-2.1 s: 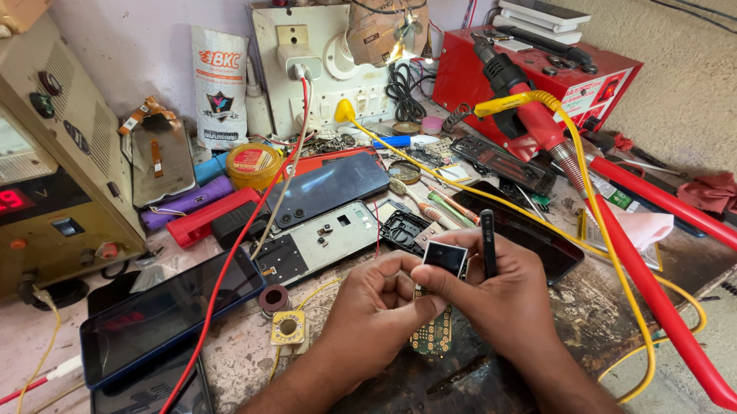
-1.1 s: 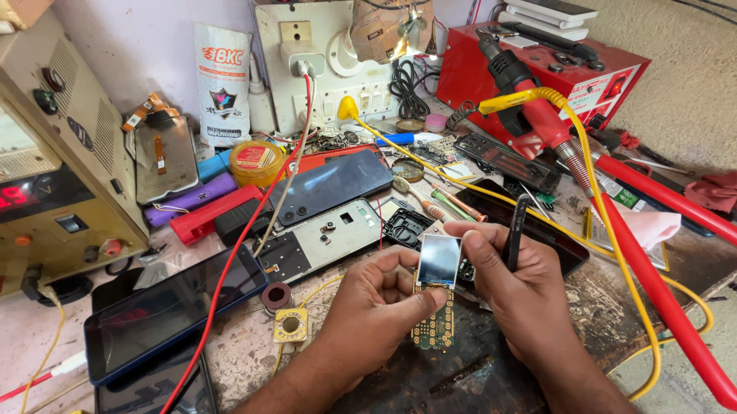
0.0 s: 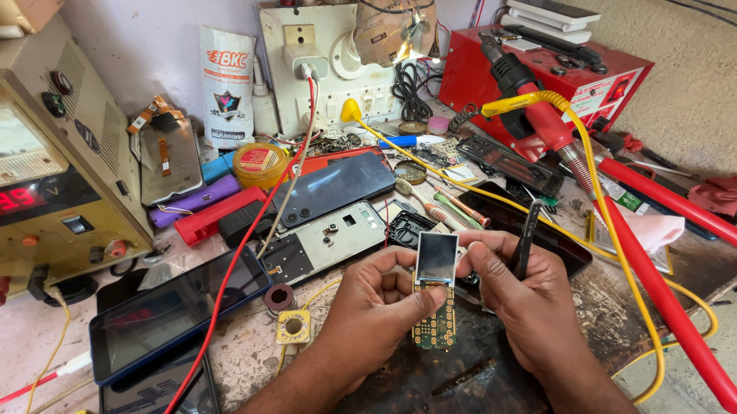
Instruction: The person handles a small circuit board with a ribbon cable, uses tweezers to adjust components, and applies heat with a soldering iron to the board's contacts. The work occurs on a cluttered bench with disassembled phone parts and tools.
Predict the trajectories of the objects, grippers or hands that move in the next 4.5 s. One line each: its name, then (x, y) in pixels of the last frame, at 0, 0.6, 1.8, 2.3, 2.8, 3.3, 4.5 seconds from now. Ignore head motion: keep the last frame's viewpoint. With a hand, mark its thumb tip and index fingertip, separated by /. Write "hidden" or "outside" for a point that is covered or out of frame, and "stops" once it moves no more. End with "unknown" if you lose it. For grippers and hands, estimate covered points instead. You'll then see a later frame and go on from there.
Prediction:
small circuit board with attached display: (435, 290) (435, 290) (438, 292) (442, 295) (440, 294) (417, 251) (390, 105)
left hand: (441, 294)/(440, 277) (443, 295)/(441, 278) (445, 298)/(442, 280) (450, 306)/(447, 284) (447, 303)/(443, 284) (423, 251)/(416, 233) (394, 101)/(387, 96)
right hand: (479, 251)/(461, 240) (477, 251)/(460, 242) (477, 251)/(461, 244) (481, 251)/(469, 254) (483, 257)/(469, 249) (485, 245)/(469, 231) (490, 244)/(472, 249)

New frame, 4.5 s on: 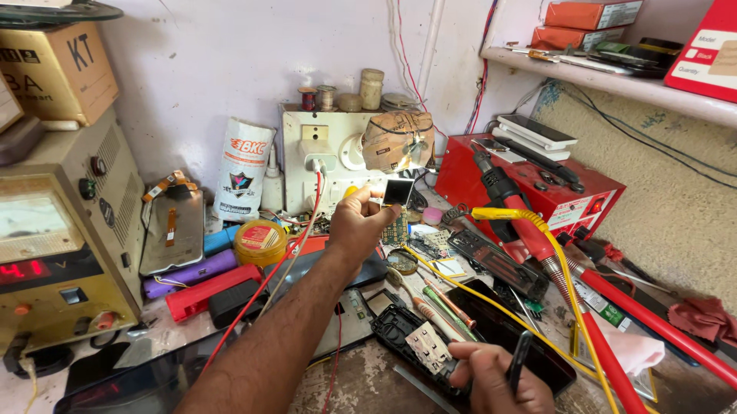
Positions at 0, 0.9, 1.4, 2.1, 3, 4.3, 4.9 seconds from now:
small circuit board with attached display: (395, 210) (398, 193) (397, 195) (409, 197) (405, 205) stops
black tweezers: (518, 361) (475, 232) (468, 227) stops
left hand: (398, 209)/(393, 202) (399, 189)/(394, 181) (399, 193)/(396, 183) (412, 195)/(408, 187) (408, 203)/(405, 194) stops
right hand: (482, 349)/(465, 351) (458, 212)/(430, 225) (430, 221)/(431, 205) (437, 220)/(435, 206) (436, 222)/(434, 213) stops

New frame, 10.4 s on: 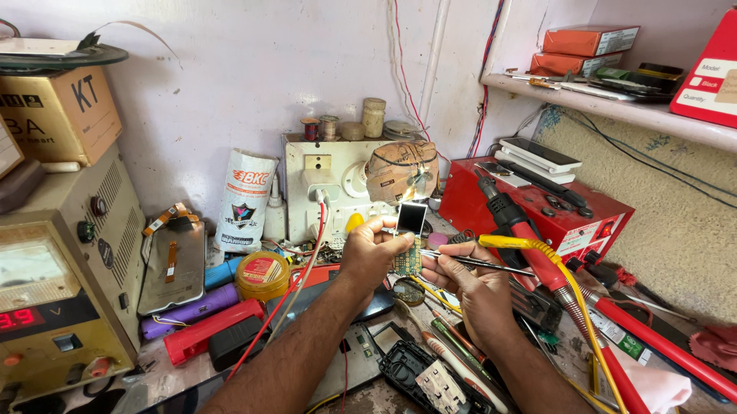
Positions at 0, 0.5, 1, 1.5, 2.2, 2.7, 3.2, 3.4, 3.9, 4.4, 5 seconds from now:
small circuit board with attached display: (409, 238) (410, 238) (409, 237) (409, 238) (408, 240) (410, 240) (412, 252) (420, 261) (407, 343) outside outside
black tweezers: (477, 262) (478, 262) (478, 261) (477, 262) (478, 262) (481, 264) (454, 280) (447, 286) hidden hidden hidden
small phone battery: hidden hidden hidden hidden hidden hidden hidden hidden (430, 356) (473, 389) (495, 391)
left hand: (411, 238)/(409, 227) (412, 238)/(410, 228) (412, 237)/(410, 227) (411, 237)/(408, 228) (411, 239)/(410, 230) (412, 242)/(409, 235) (414, 254)/(411, 244) (425, 261)/(420, 251) (412, 334)/(417, 320) (425, 413)/(423, 395) outside
right hand: (447, 257)/(443, 252) (447, 256)/(443, 252) (447, 256)/(442, 251) (448, 256)/(443, 251) (448, 256)/(442, 252) (447, 260)/(444, 255) (444, 282)/(456, 279) (453, 301)/(459, 285) (435, 326)/(419, 326) (497, 360)/(485, 340) outside/(467, 398)

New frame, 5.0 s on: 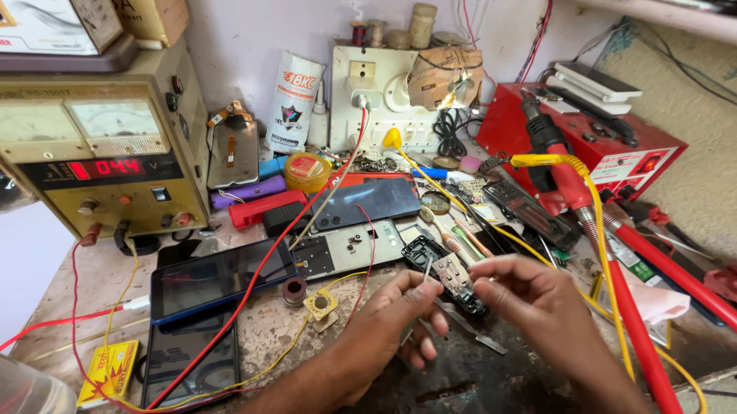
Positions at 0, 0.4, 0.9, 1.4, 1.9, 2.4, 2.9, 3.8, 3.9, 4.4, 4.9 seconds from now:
small circuit board with attached display: (419, 297) (416, 303) (431, 318) (428, 329) (427, 340) (433, 334) (438, 325) (444, 324) stops
small phone battery: (498, 272) (512, 276) stops
left hand: (432, 287)/(440, 298) (432, 303)/(441, 298) (428, 334)/(434, 298) (419, 338)/(425, 303) (412, 357)/(427, 310) (415, 352)/(434, 285) (426, 346)/(435, 272) (432, 345)/(437, 266) (431, 347)/(436, 269) (431, 348)/(442, 278) (433, 348)/(445, 276)
right hand: (481, 286)/(472, 271) (438, 339)/(436, 311) (454, 342)/(458, 332) (463, 355)/(450, 346) (434, 377)/(460, 342) (445, 366)/(464, 337) (449, 355)/(475, 324) (461, 357)/(486, 316) (462, 355)/(488, 314) (465, 357)/(492, 315) (466, 361)/(492, 316)

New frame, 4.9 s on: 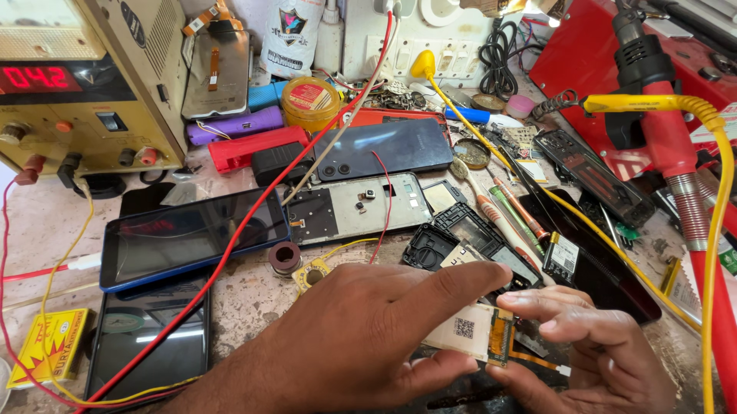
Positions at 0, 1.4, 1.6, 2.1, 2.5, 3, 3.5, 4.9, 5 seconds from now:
small circuit board with attached display: (484, 334) (485, 338) (486, 339) (487, 337) (489, 334) (480, 300) (474, 294) (473, 311) (473, 311)
left hand: (463, 369)/(495, 271) (474, 377)/(487, 256) (473, 379)/(488, 257) (474, 372)/(489, 266) (487, 357)/(487, 267) (465, 297)/(468, 279) (439, 272)/(464, 275) (457, 295)/(460, 295) (457, 294)/(459, 294)
right hand: (500, 372)/(550, 324) (507, 379)/(552, 322) (503, 377)/(553, 323) (509, 365)/(540, 323) (525, 325)/(525, 286) (482, 348)/(500, 289) (528, 324)/(527, 297) (528, 365)/(529, 325) (532, 361)/(532, 324)

